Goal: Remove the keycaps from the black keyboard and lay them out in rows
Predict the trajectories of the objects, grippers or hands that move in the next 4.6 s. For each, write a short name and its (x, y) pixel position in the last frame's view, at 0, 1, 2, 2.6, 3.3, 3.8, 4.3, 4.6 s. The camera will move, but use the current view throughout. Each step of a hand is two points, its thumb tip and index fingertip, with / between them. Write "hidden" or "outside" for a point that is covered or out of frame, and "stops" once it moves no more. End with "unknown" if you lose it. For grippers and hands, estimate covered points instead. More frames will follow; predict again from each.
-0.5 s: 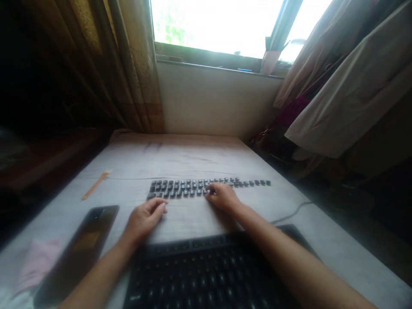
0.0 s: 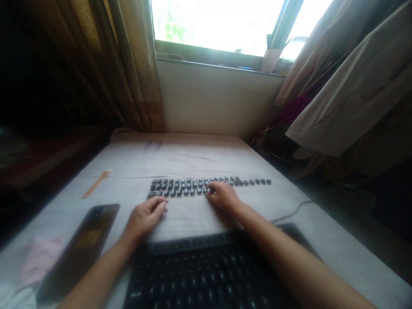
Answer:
wire keycap puller: (213, 190) (238, 187) (310, 207) (245, 205) (220, 232) (214, 244) (203, 257) (212, 255)
left hand: (165, 203)/(167, 203) (167, 204)/(167, 202) (166, 205)/(165, 201) (164, 212)/(165, 208) stops
right hand: (207, 193)/(205, 189) (228, 185)/(224, 192) (301, 194)/(300, 208) (233, 205)/(231, 213) (210, 241)/(211, 241) (209, 254)/(206, 256) (197, 266)/(198, 273) (205, 258)/(202, 266)

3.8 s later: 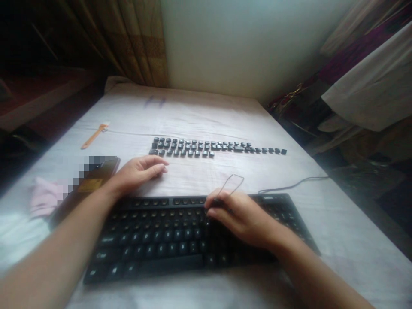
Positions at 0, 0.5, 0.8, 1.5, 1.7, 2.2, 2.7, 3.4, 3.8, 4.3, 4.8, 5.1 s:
wire keycap puller: (217, 202) (204, 211) (213, 211) (235, 188) (238, 190) (238, 197) (236, 198) (218, 203) (241, 154) (229, 152) stops
black keycap: hidden hidden (202, 219) (209, 202) (208, 201) (206, 201) (205, 198) (205, 197) (229, 152) (219, 152) stops
left hand: (166, 167)/(166, 166) (166, 168)/(167, 166) (166, 168)/(167, 166) (171, 173)/(172, 170) (196, 202)/(201, 189) (205, 209)/(208, 208) (208, 204)/(205, 199) (207, 207)/(209, 204) (174, 168)/(170, 176) (167, 160)/(160, 172) (167, 162)/(160, 172) (165, 163)/(159, 172)
right hand: (210, 209)/(207, 211) (197, 219)/(197, 224) (206, 213)/(202, 219) (223, 191)/(221, 192) (226, 194)/(222, 193) (227, 199)/(223, 194) (233, 196)/(224, 199) (215, 201)/(207, 200) (230, 157)/(228, 154) (221, 156)/(219, 152) stops

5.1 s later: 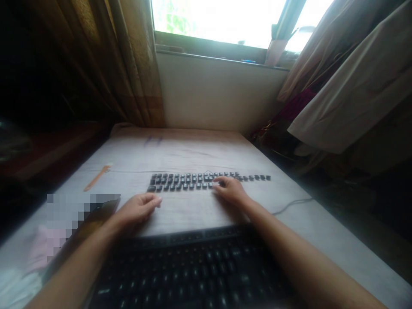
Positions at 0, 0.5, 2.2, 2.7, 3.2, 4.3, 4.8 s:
wire keycap puller: (221, 183) (247, 187) (215, 228) (214, 227) (214, 224) (208, 234) (215, 231)
right hand: (214, 186)/(212, 183) (246, 171)/(231, 187) (206, 240)/(206, 243) (207, 239)/(206, 243) (204, 236)/(206, 242) (201, 244)/(205, 249) (206, 239)/(207, 245)

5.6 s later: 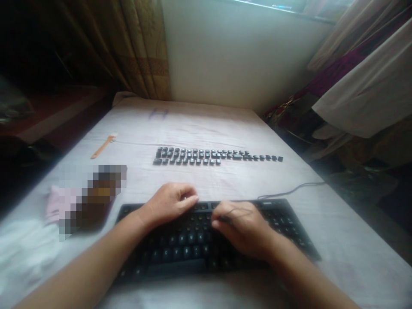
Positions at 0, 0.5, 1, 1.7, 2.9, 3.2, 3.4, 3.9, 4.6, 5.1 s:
wire keycap puller: (225, 219) (245, 194) (253, 199) (241, 198) (229, 201) (242, 162) (234, 161) (231, 159) (263, 148) (262, 186)
black keycap: hidden (226, 214) (222, 211) (217, 208) (215, 197) (233, 162) (226, 163) stops
left hand: (195, 198)/(194, 205) (196, 199)/(194, 205) (196, 200)/(195, 206) (209, 216)/(212, 208) (210, 204)/(212, 207) (200, 194)/(204, 190) (200, 197)/(205, 194) (200, 197)/(205, 196) (197, 192)/(200, 190) (196, 199)/(196, 206)
right hand: (214, 218)/(213, 225) (233, 194)/(230, 205) (239, 195)/(231, 197) (225, 202)/(220, 208) (219, 205)/(213, 203) (234, 166)/(230, 163) (228, 165)/(224, 161) (225, 164)/(221, 159) (252, 136)/(239, 148) (263, 167)/(252, 188)

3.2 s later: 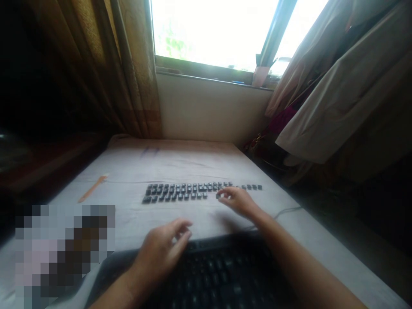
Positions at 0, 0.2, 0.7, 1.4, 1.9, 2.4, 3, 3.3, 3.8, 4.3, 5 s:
wire keycap puller: (227, 195) (220, 194) (218, 192) (240, 183) (241, 220) (225, 231) (223, 254) (218, 256) (240, 245) (233, 244) (237, 251)
black keycap: hidden hidden hidden hidden hidden hidden (211, 266) (211, 266) (214, 255) (207, 251) (205, 246)
left hand: (188, 233)/(192, 228) (189, 236)/(194, 232) (188, 236)/(193, 235) (185, 231)/(189, 228) (185, 239)/(186, 247) (185, 240)/(187, 248) (184, 242)/(185, 248) (184, 242)/(185, 248) (185, 242)/(186, 247) (206, 271)/(207, 252) (202, 264)/(208, 251)
right hand: (220, 200)/(216, 197) (215, 198)/(212, 194) (212, 197)/(209, 192) (229, 174)/(222, 183) (238, 202)/(234, 222) (219, 240)/(216, 239) (218, 260)/(212, 262) (214, 258)/(209, 263) (229, 248)/(221, 250) (225, 248)/(218, 247) (228, 250)/(220, 249)

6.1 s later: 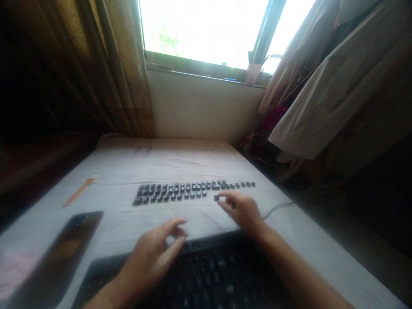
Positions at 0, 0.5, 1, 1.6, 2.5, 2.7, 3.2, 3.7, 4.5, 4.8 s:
wire keycap puller: (232, 203) (220, 193) (220, 192) (255, 219) (227, 240) (227, 244) (226, 253) (222, 250) (231, 233) (226, 248)
black keycap: hidden hidden hidden hidden hidden hidden (212, 265) (212, 265) (211, 251) (203, 259)
left hand: (181, 239)/(187, 222) (179, 238)/(185, 227) (180, 237)/(186, 226) (185, 246)/(189, 244) (184, 246)/(188, 244) (184, 247)/(188, 244) (184, 247)/(188, 244) (184, 248)/(187, 245) (192, 255)/(197, 246) (202, 269)/(204, 259)
right hand: (220, 203)/(217, 197) (213, 195)/(212, 191) (214, 195)/(212, 189) (260, 202)/(238, 226) (222, 250)/(216, 248) (222, 251)/(216, 252) (217, 257)/(214, 264) (214, 254)/(212, 262) (221, 235)/(219, 241) (215, 252)/(207, 258)

